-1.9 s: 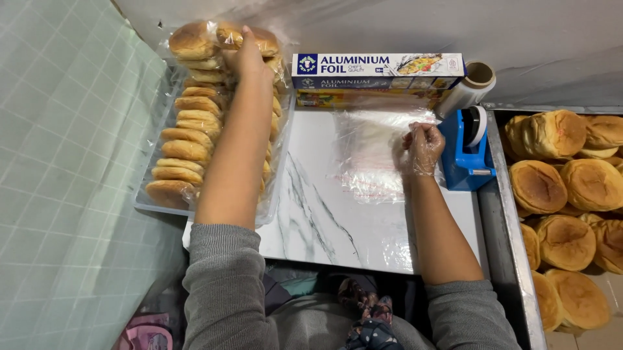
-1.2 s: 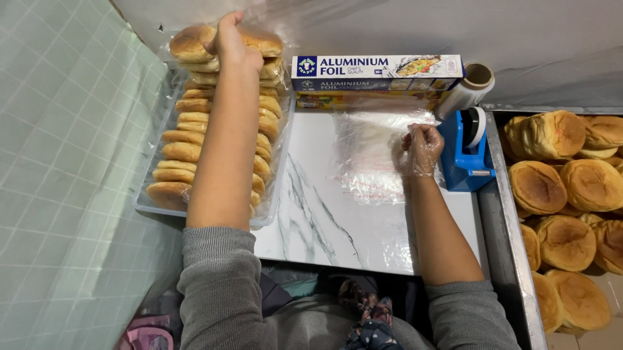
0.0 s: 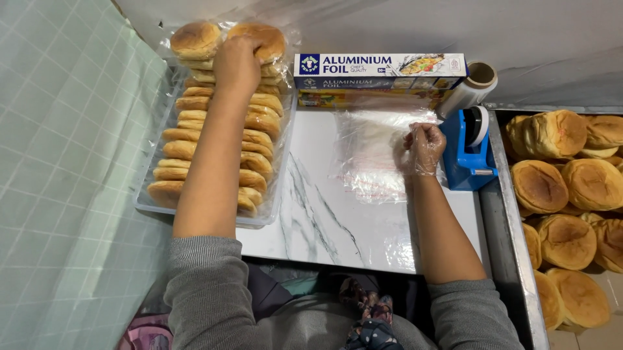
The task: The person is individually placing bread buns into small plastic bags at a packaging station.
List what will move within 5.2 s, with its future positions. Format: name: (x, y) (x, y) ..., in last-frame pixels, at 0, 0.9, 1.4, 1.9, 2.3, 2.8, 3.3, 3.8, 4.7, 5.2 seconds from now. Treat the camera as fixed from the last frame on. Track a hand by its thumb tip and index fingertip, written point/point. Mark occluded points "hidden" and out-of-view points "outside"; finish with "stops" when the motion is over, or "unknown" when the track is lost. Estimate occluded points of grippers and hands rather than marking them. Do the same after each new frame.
small clear plastic bag: (377, 156) (377, 156) (385, 155) (386, 156) (383, 153) (384, 153) (386, 147) stops
left hand: (256, 58)/(264, 48) (392, 169)/(401, 151) (386, 169)/(395, 155) (388, 170)/(396, 154) (373, 143)/(382, 125) (387, 161)/(378, 126) (380, 195)/(393, 137) (377, 149)/(371, 134) (368, 137)/(367, 141) (371, 142)/(372, 123)
right hand: (414, 124)/(414, 131) (434, 121)/(421, 129) (455, 119)/(444, 126) (457, 120)/(445, 128) (423, 132)/(422, 127) (395, 148)/(396, 146) (426, 134)/(424, 139) (418, 138)/(424, 139) (413, 139)/(420, 133) (409, 143)/(411, 134)

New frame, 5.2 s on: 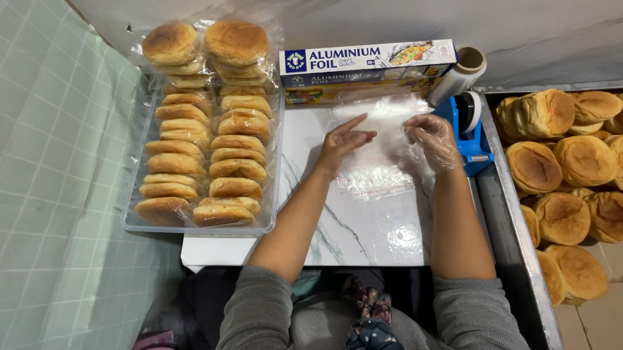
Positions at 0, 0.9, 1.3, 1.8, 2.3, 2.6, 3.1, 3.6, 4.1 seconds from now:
left hand: (368, 135)/(366, 115) (368, 133)/(360, 137) (365, 134)/(359, 126) (369, 136)/(364, 125) (365, 131)/(355, 116) (364, 131)/(362, 129) (357, 127)/(357, 118) (367, 131)/(363, 113) (379, 164)/(371, 127)
right hand: (406, 132)/(406, 123) (399, 133)/(399, 130) (404, 128)/(409, 130) (409, 133)/(385, 125) (420, 121)/(401, 99) (425, 118)/(402, 99) (432, 125)/(398, 105) (411, 138)/(386, 109) (396, 139)/(392, 97)

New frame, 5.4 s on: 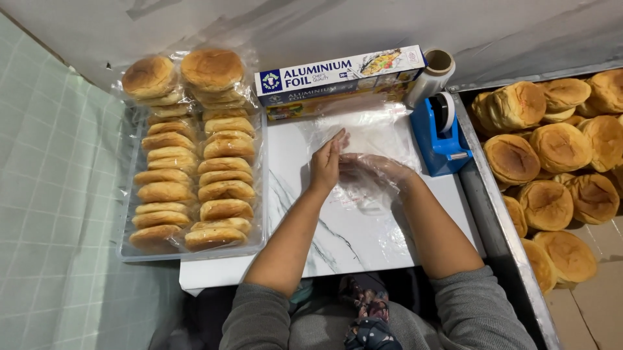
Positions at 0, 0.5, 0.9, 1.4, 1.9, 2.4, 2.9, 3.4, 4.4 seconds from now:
round golden bread bun: (562, 148) (562, 148) (562, 148) (567, 159) (544, 124) (389, 141) (367, 142) (351, 143) (339, 138)
small clear plastic bag: (366, 151) (362, 146) (365, 146) (363, 145) (362, 143) (357, 140) (362, 140) (361, 142) (357, 132)
left hand: (337, 141)/(346, 130) (319, 136)/(327, 128) (320, 137)/(325, 127) (318, 136)/(323, 127) (316, 136)/(322, 126) (314, 135)/(322, 127) (345, 147)/(337, 131) (342, 144)/(337, 136) (344, 148)/(331, 135)
right hand: (364, 158)/(348, 154) (436, 125)/(428, 119) (549, 140)/(565, 134) (543, 155)/(582, 167) (539, 126)/(553, 109) (393, 144)/(389, 120) (379, 138)/(379, 120) (369, 146)/(368, 133) (377, 133)/(372, 130)

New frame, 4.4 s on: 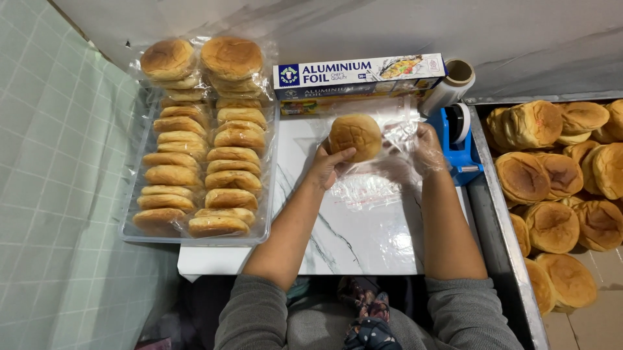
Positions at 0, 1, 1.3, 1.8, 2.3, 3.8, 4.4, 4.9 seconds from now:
round golden bread bun: (354, 138) (349, 134) (367, 152) (361, 157) (355, 150) stops
small clear plastic bag: (372, 134) (362, 124) (372, 139) (365, 142) (361, 137) (363, 146) stops
left hand: (357, 149)/(345, 135) (356, 146)/(339, 126) (322, 132)/(340, 119) (335, 129)/(344, 129) (332, 127)/(337, 127) (340, 148)/(336, 156) (343, 151)/(334, 157) (340, 144)/(334, 153)
right hand: (393, 137)/(387, 134) (363, 139)/(367, 119) (378, 140)/(381, 128) (386, 131)/(386, 127) (401, 119)/(400, 125) (391, 138)/(393, 145) (387, 135)/(390, 136) (354, 171)/(355, 147)

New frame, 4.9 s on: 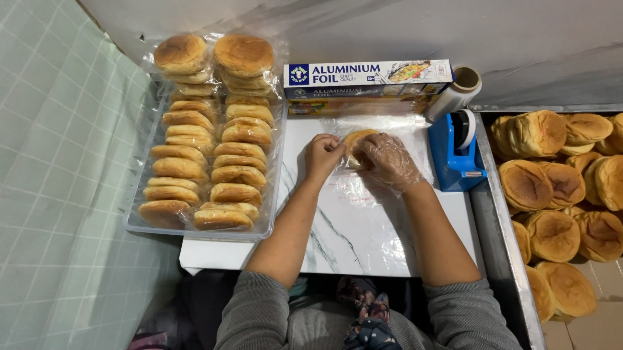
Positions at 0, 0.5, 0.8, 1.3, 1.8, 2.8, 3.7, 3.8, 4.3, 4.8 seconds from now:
round golden bread bun: (362, 149) (382, 128) (371, 138) (344, 140) (330, 134) (176, 107) (181, 114) (180, 115) (182, 115) (186, 115)
small clear plastic bag: (365, 149) (380, 129) (370, 135) (345, 136) (329, 132) (176, 106) (181, 114) (180, 114) (183, 115) (187, 115)
left hand: (346, 145)/(340, 154) (352, 142)/(339, 124) (366, 155)/(350, 126) (344, 136)/(342, 133) (324, 126)/(323, 124) (157, 105)/(165, 110) (134, 96)/(153, 111) (135, 95)/(155, 108) (176, 100)/(161, 85) (199, 106)/(170, 91)
right hand: (359, 172)/(360, 149) (388, 135)/(394, 125) (380, 136)/(379, 126) (361, 155)/(363, 149) (391, 132)/(397, 130) stops

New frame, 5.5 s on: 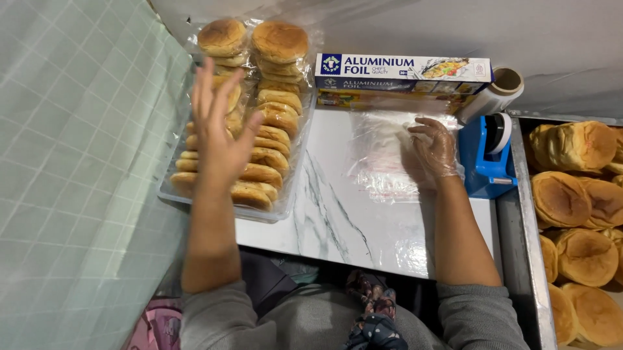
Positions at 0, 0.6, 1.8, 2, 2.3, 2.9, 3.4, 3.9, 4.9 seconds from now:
small clear plastic bag: (393, 157) (393, 157) (400, 143) (410, 133) (410, 131) (403, 130) (400, 136) (393, 140) (390, 145)
left hand: (263, 109)/(240, 69) (390, 171)/(394, 153) (380, 161)/(382, 140) (381, 160)/(378, 139) (389, 154)/(374, 122) (374, 136)/(372, 133) (372, 133)/(369, 138) (336, 123)/(345, 120) (362, 141)/(336, 104)
right hand: (415, 136)/(410, 130) (403, 177)/(405, 151) (428, 126)/(432, 134) (461, 118)/(455, 131) (466, 117)/(452, 127) (437, 128)/(437, 124) (417, 139)/(425, 136) (423, 133)/(423, 137) (425, 138)/(422, 133)

